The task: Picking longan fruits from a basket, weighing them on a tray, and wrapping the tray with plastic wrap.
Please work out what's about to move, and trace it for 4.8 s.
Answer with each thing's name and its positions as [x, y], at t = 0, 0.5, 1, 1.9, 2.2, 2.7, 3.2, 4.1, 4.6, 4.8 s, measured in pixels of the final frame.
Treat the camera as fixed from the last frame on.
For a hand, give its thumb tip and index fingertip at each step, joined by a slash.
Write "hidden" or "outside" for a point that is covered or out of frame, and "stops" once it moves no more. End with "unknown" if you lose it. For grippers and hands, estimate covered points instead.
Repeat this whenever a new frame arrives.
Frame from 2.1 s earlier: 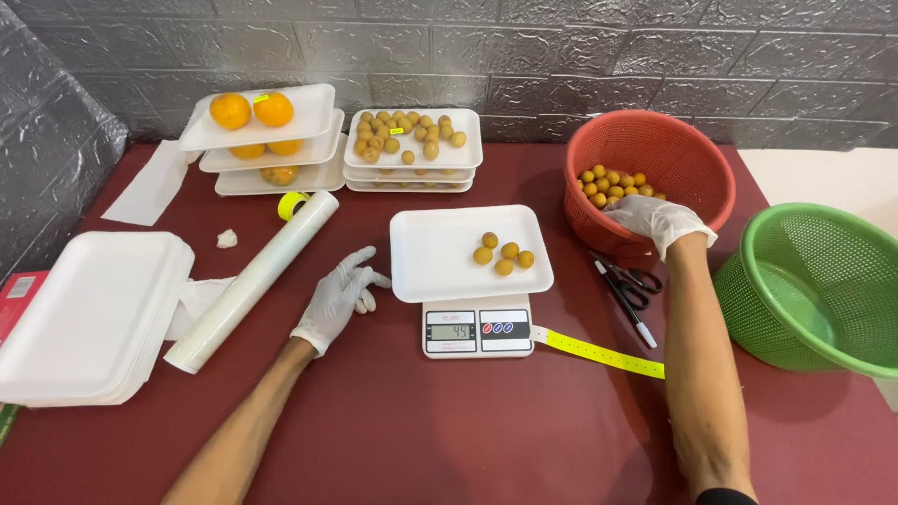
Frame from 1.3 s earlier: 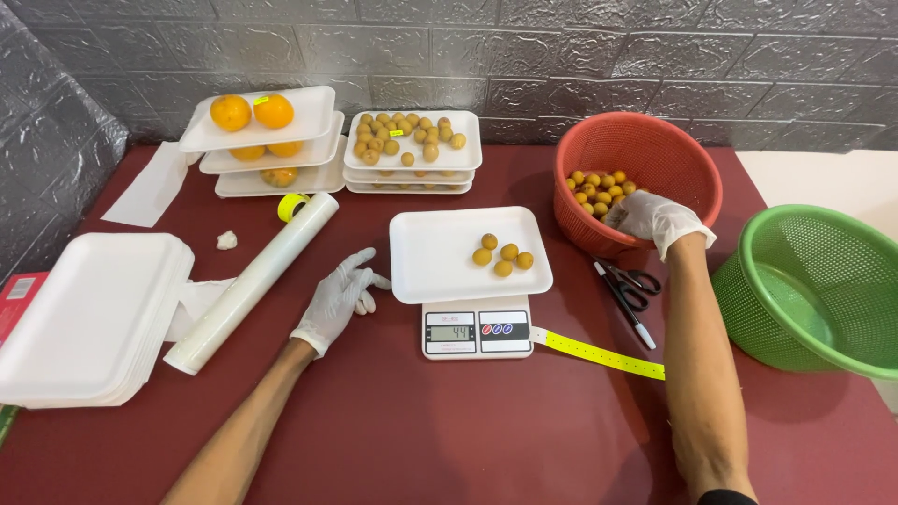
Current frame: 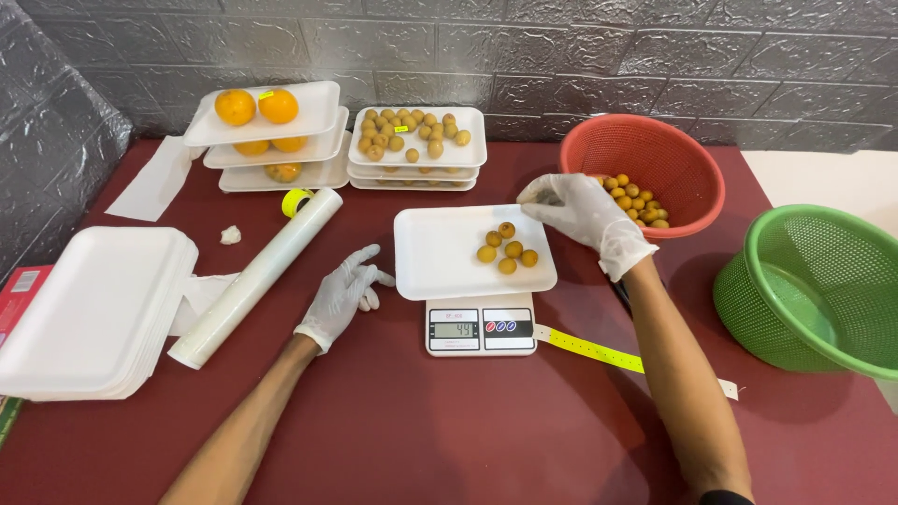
right hand: [524, 213]/[524, 199] [600, 187]/[598, 180] [594, 219]/[590, 202] [593, 224]/[588, 214] [600, 217]/[594, 215] [598, 226]/[589, 213] [589, 212]/[589, 201] [485, 223]/[487, 208] [609, 201]/[615, 195] [603, 220]/[601, 216]

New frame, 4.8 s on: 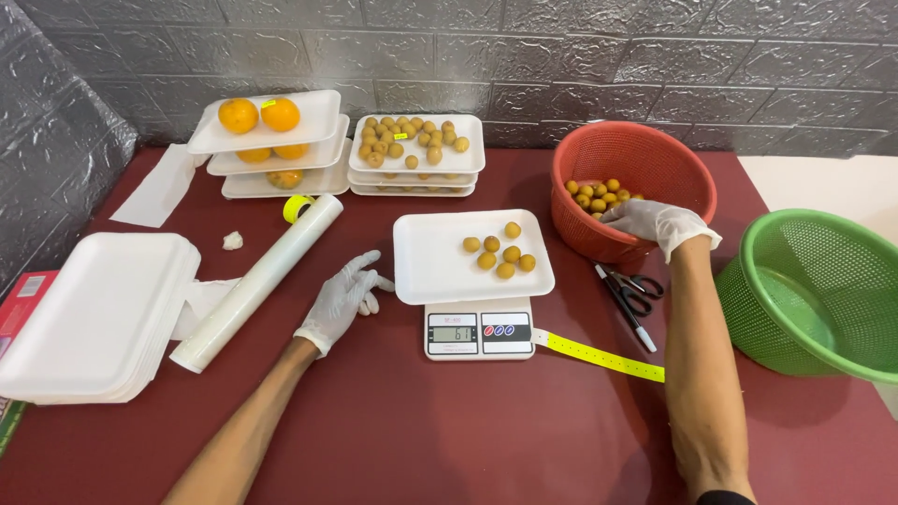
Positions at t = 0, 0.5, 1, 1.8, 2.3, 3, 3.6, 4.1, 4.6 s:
longan fruit: hidden hidden [513, 207] [463, 253] stops
right hand: [600, 226]/[598, 222] [610, 237]/[605, 223] [514, 223]/[516, 198] [545, 187]/[548, 175] [600, 228]/[600, 226] [589, 198]/[605, 178] [469, 288]/[462, 258] [553, 191]/[554, 176] [625, 231]/[620, 231]

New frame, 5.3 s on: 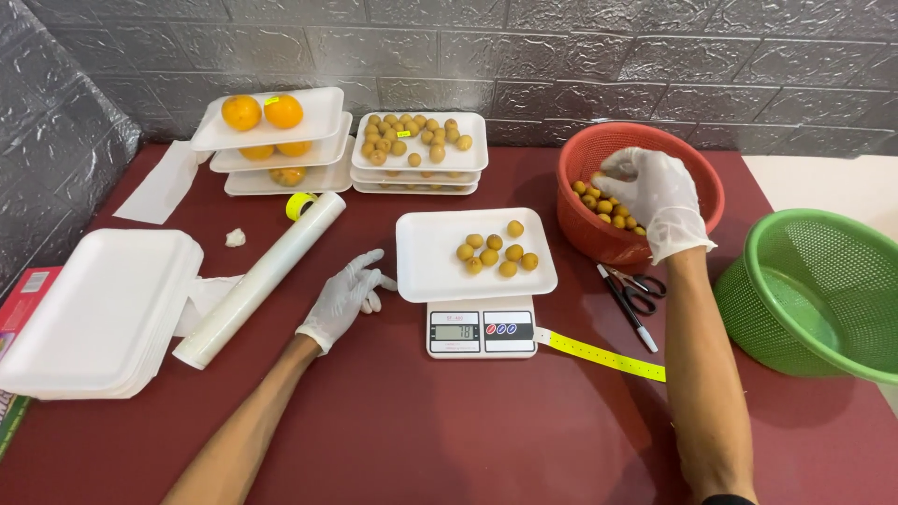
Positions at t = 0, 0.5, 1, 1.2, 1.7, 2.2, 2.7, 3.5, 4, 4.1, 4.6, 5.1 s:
longan fruit: hidden hidden hidden hidden hidden hidden hidden hidden [471, 228] [468, 228] [455, 237] [450, 232]
right hand: [594, 188]/[601, 167] [491, 234]/[493, 218] [556, 174]/[554, 159] [600, 197]/[600, 184] [607, 228]/[609, 212] [579, 216]/[596, 205] [599, 229]/[603, 224] [514, 193]/[510, 182] [466, 242]/[467, 222] [465, 241]/[465, 221] [460, 237]/[453, 221] [520, 205]/[503, 188]

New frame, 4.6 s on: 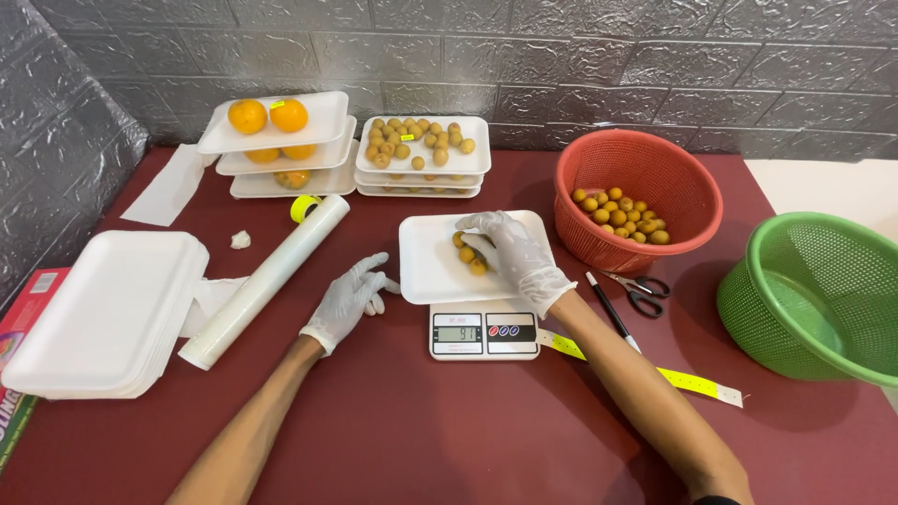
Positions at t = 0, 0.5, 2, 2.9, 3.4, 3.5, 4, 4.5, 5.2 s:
longan fruit: hidden hidden hidden hidden [576, 174] [534, 187] [461, 244] [441, 241] [441, 241]
longan fruit: hidden hidden hidden hidden [584, 168] [544, 183] [509, 203] [474, 222] [441, 259]
right hand: [463, 238]/[457, 223] [523, 207]/[506, 190] [609, 242]/[598, 236] [624, 252]/[615, 245] [560, 190]/[565, 167] [517, 205]/[522, 178] [448, 257]/[448, 242] [469, 235]/[471, 215] [449, 276]/[446, 256]

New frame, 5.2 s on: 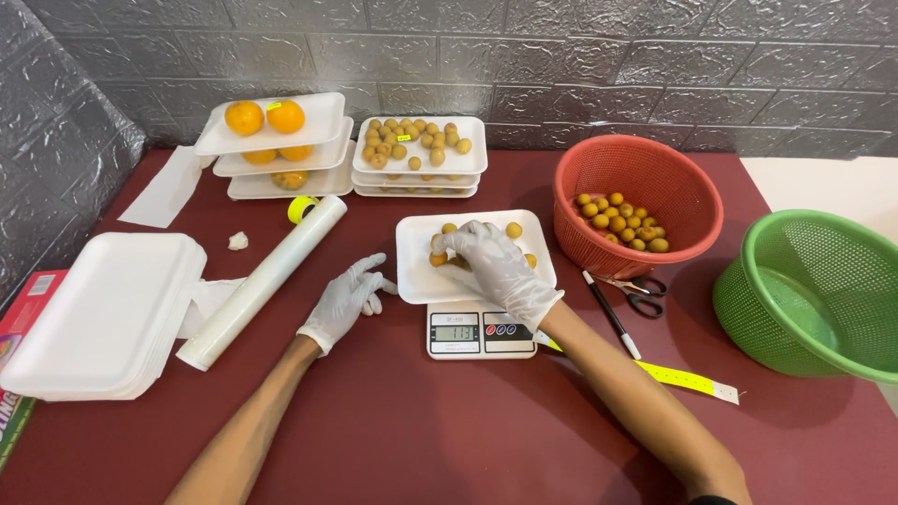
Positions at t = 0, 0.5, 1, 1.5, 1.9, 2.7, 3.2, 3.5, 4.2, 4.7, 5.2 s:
longan fruit: hidden hidden hidden [616, 223] [564, 168] [470, 228] [466, 234] stops
longan fruit: hidden hidden hidden hidden [576, 173] [518, 203] [488, 219] [519, 188] [523, 194] [514, 223] [503, 233]
right hand: [446, 275]/[443, 256] [498, 206]/[497, 191] [609, 246]/[611, 235] [612, 245]/[613, 208] [555, 184]/[552, 167] [475, 235]/[470, 223] [482, 228]/[472, 208] [506, 204]/[505, 182] [519, 210]/[521, 187] [505, 246]/[508, 229] [522, 209]/[517, 198]

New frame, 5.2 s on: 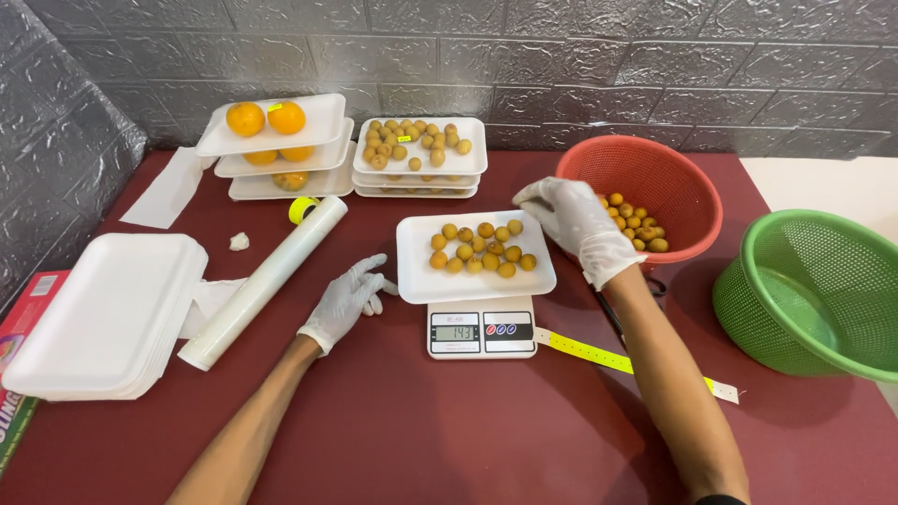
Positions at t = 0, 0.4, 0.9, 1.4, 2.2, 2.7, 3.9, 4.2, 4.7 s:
longan fruit: hidden hidden hidden hidden hidden hidden hidden [534, 219] [486, 276]
right hand: [521, 209]/[517, 198] [597, 223]/[604, 209] [625, 243]/[622, 238] [593, 202]/[592, 190] [451, 248]/[450, 237] [585, 183]/[584, 171] [584, 212]/[580, 203] [529, 234]/[525, 212] [465, 252]/[478, 258]

